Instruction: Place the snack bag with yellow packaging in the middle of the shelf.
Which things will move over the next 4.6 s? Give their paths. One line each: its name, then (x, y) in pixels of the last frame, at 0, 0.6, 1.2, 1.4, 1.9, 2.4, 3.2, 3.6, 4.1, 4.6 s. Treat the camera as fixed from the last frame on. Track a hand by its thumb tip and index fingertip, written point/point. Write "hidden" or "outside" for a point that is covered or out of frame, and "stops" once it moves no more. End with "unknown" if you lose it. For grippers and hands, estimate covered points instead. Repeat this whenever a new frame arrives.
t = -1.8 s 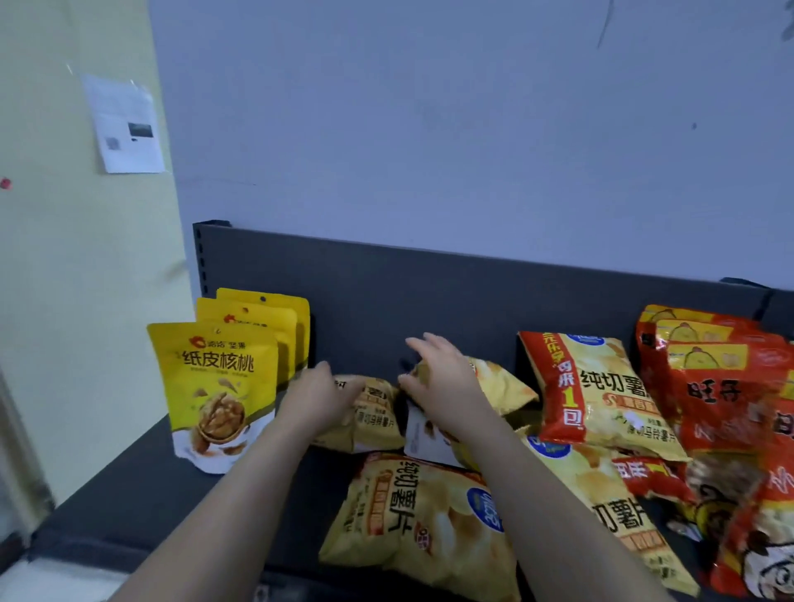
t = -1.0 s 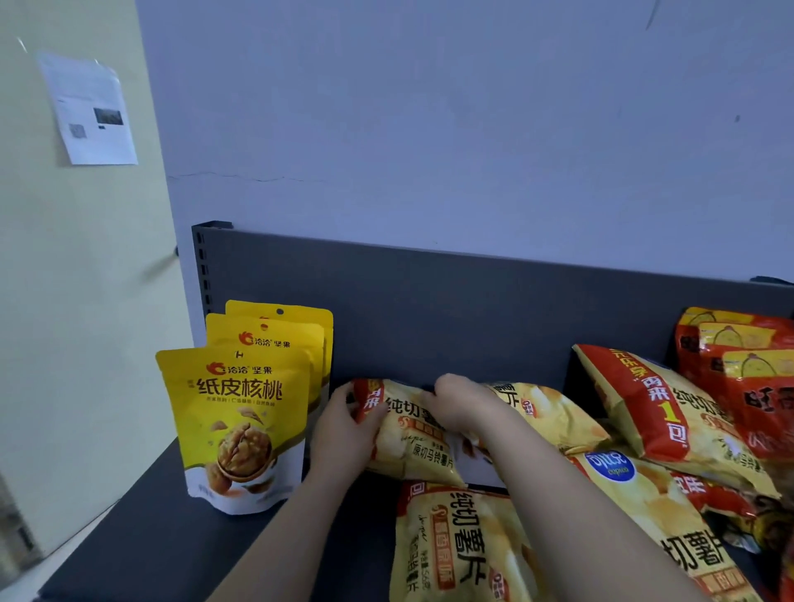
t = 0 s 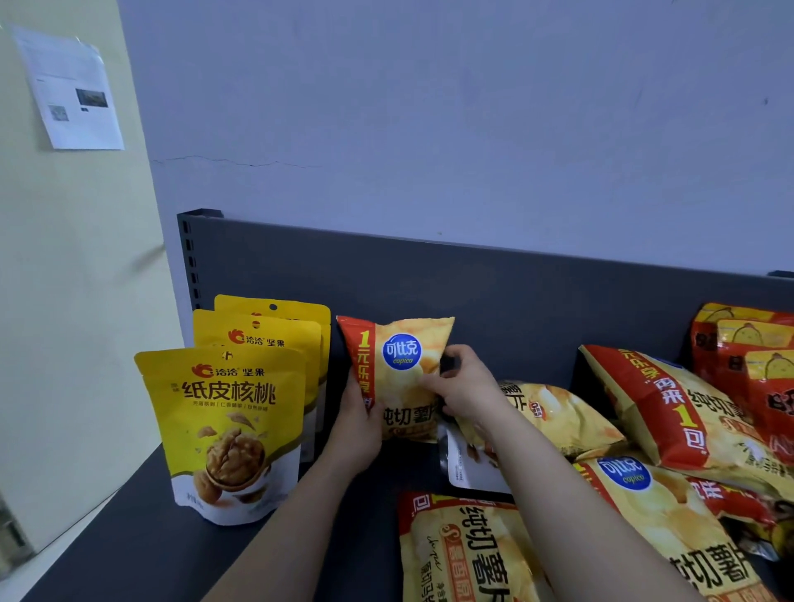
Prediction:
yellow and red chip bag: (397, 379) (402, 336) stops
yellow and red chip bag: (469, 552) (469, 552) (473, 573) (477, 574) (421, 447) (399, 422) (411, 414) stops
yellow and red chip bag: (552, 420) (552, 420) (552, 420) (552, 420) (552, 420) (552, 420) (515, 422) (532, 409) (561, 336) (518, 358)
left hand: (385, 398)/(365, 354) (463, 459)/(438, 417) (520, 554)/(457, 570) (520, 566)/(459, 568) (413, 477)/(373, 448) (384, 456)/(353, 406) (492, 425)/(469, 394) (508, 402)/(494, 373) (525, 311)/(554, 316) (547, 401)/(480, 351)
right hand: (416, 373)/(441, 349) (494, 429)/(496, 412) outside/(542, 529) (543, 594)/(548, 521) (458, 487)/(472, 443) (425, 479)/(443, 418) (553, 392)/(575, 373) (569, 404)/(580, 392) (637, 350)/(636, 339) (668, 355)/(658, 363)

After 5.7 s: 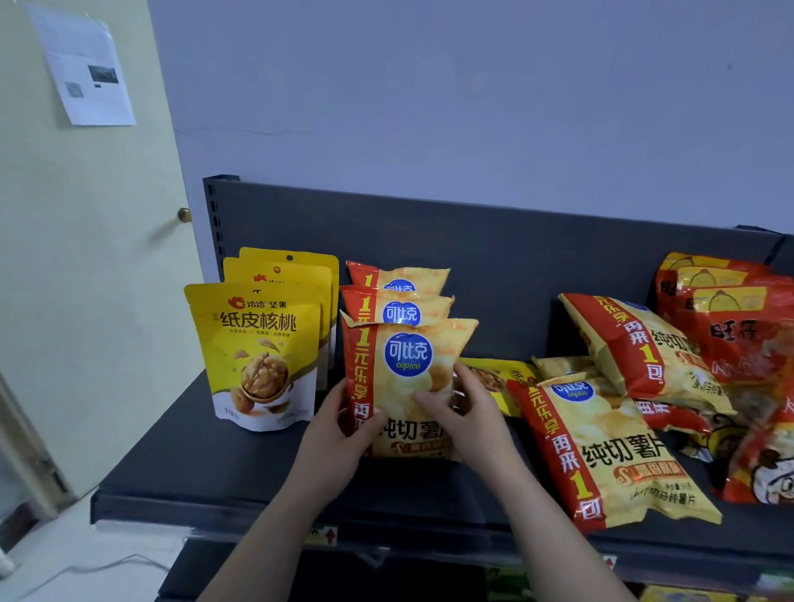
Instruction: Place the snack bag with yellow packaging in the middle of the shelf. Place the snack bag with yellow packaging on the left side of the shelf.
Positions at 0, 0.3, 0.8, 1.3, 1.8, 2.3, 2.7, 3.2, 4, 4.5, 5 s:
yellow and red chip bag: (407, 387) (399, 390) (391, 390) (379, 403) stops
yellow walnut pouch: (494, 385) (494, 385) (494, 385) (494, 385) (491, 388) (534, 309) (604, 288) (552, 297) (260, 382) (245, 383) (281, 374)
yellow and red chip bag: (608, 449) (608, 449) (608, 449) (612, 453) (644, 457) (631, 449) stops
left hand: (387, 413)/(366, 377) (385, 411)/(366, 369) (381, 398)/(329, 340) (507, 426)/(484, 378) (510, 406)/(483, 386) (543, 317)/(536, 303) (590, 309)/(592, 287) (517, 380)/(486, 357) (237, 445)/(210, 411) (215, 409)/(152, 358) (272, 409)/(179, 344)
right hand: (416, 395)/(431, 357) (401, 430)/(422, 387) (432, 417)/(461, 373) (566, 456)/(559, 410) (624, 466)/(613, 423) (620, 477)/(621, 434) (637, 384)/(614, 372) (618, 309)/(596, 310) (264, 435)/(279, 400) (271, 424)/(282, 371) (299, 443)/(326, 388)

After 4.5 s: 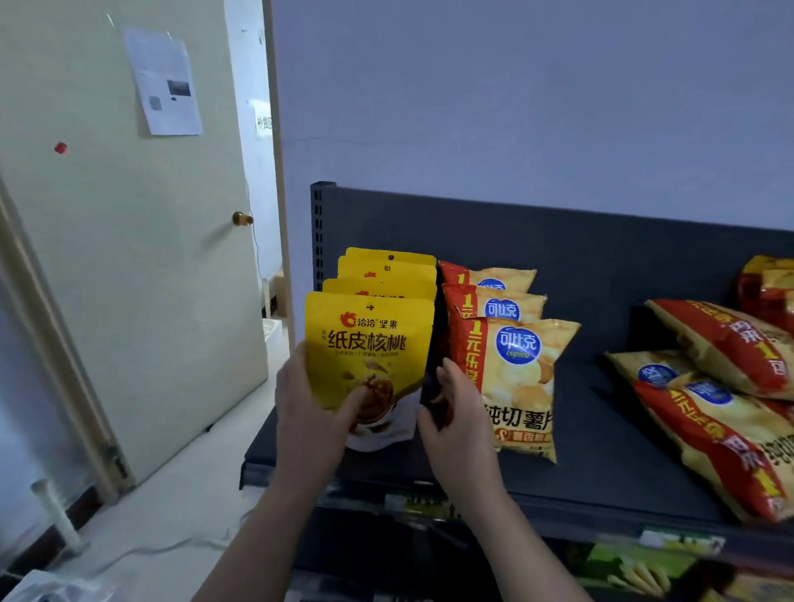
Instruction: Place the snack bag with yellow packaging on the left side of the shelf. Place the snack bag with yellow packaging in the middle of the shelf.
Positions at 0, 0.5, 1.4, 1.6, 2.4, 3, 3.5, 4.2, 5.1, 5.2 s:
yellow walnut pouch: (367, 370) (397, 363) (356, 372) stops
yellow and red chip bag: (732, 345) (732, 345) (732, 345) (732, 345) (761, 339) (650, 310) (694, 307) stops
yellow and red chip bag: (726, 441) (726, 441) (726, 441) (726, 441) (726, 441) (726, 441) (726, 441) (659, 377) (621, 378) (609, 392)
yellow and red chip bag: (658, 370) (658, 370) (658, 370) (658, 370) (658, 370) (658, 370) (658, 370) (658, 370) (658, 370) outside
left hand: (368, 389)/(312, 342) (412, 392)/(335, 330) (437, 326)/(382, 283) (588, 319)/(546, 270) (792, 353)/(725, 339) (606, 347)/(591, 308) (616, 356)/(565, 325) (695, 387)/(649, 346) (659, 362)/(629, 316) (706, 379)/(690, 335)
right hand: (419, 405)/(433, 357) (445, 423)/(461, 375) (490, 349)/(516, 312) (651, 327)/(684, 302) outside (654, 322)/(652, 309) (703, 327)/(710, 307) (730, 372)/(721, 358) (711, 366)/(714, 346) (747, 378)/(755, 358)

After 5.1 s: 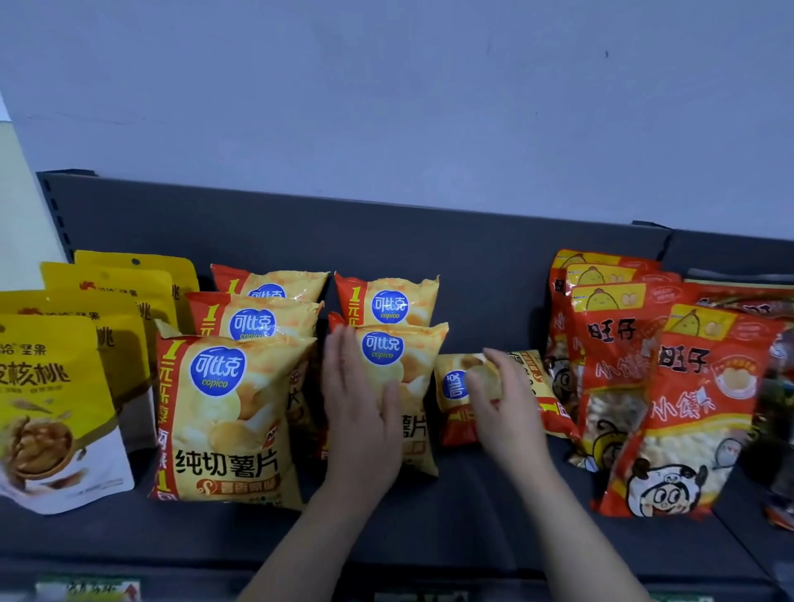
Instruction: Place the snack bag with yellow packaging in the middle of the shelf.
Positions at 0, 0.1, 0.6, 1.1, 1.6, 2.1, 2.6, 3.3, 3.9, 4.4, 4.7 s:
yellow and red chip bag: (387, 302) (387, 302) (387, 302) (387, 302) (387, 302) (387, 302) (387, 302) (387, 302) (401, 298) (464, 300) (478, 300)
yellow and red chip bag: (391, 391) (377, 408) (377, 408) (377, 408) (377, 408) (377, 408) (377, 408) (377, 408) (422, 325) (493, 335) (497, 329)
yellow and red chip bag: (502, 395) (490, 395) (501, 403) (512, 418) (564, 400) (414, 420) (402, 417) (433, 416) (423, 407) (490, 416) (496, 411)
left hand: (389, 375)/(352, 323) (437, 392)/(424, 341) (484, 427)/(443, 387) (471, 402)/(452, 390) (567, 426)/(501, 386) (405, 452)/(343, 383) (418, 441)/(379, 388) (422, 411)/(359, 351) (400, 357)/(387, 335) (472, 366)/(454, 339) (480, 353)/(454, 328)
right hand: (468, 373)/(483, 348) (513, 382)/(530, 358) (536, 415)/(539, 402) (547, 386)/(564, 390) (617, 416)/(633, 388) (441, 459)/(434, 439) (440, 468)/(420, 416) (454, 423)/(463, 373) (415, 407)/(449, 358) (494, 418)/(518, 369) (507, 409)/(527, 361)

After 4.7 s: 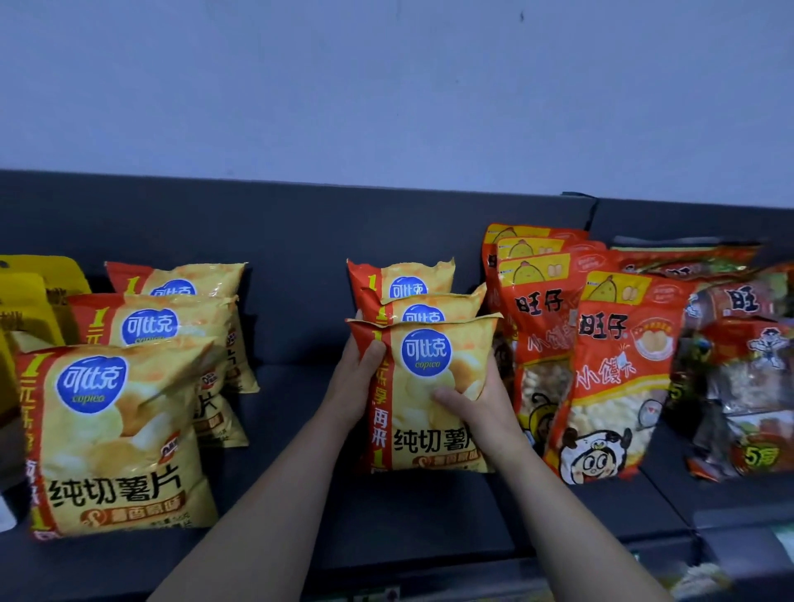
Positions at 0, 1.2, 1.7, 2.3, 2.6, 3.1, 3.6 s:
yellow and red chip bag: (176, 282) (176, 282) (176, 282) (154, 281) (182, 279) (195, 279) (177, 281)
yellow and red chip bag: (154, 323) (154, 323) (154, 323) (185, 313) (203, 316) (207, 317) (200, 318)
yellow and red chip bag: (115, 437) (115, 437) (109, 440) (196, 422) (211, 428) stops
yellow and red chip bag: (402, 281) (423, 287) stops
yellow and red chip bag: (424, 309) (446, 317) stops
yellow and red chip bag: (426, 393) (453, 401) stops
left hand: (397, 336)/(380, 312) (93, 423)/(4, 372) (70, 394)/(113, 363) (133, 348)/(161, 337) (137, 337)/(197, 337) (123, 333)/(199, 337) (197, 450)/(183, 378)
right hand: (425, 392)/(453, 340) (125, 478)/(256, 356) (76, 466)/(154, 381) (165, 433)/(230, 362) (179, 431)/(256, 360) (199, 430)/(280, 354) (192, 453)/(292, 378)

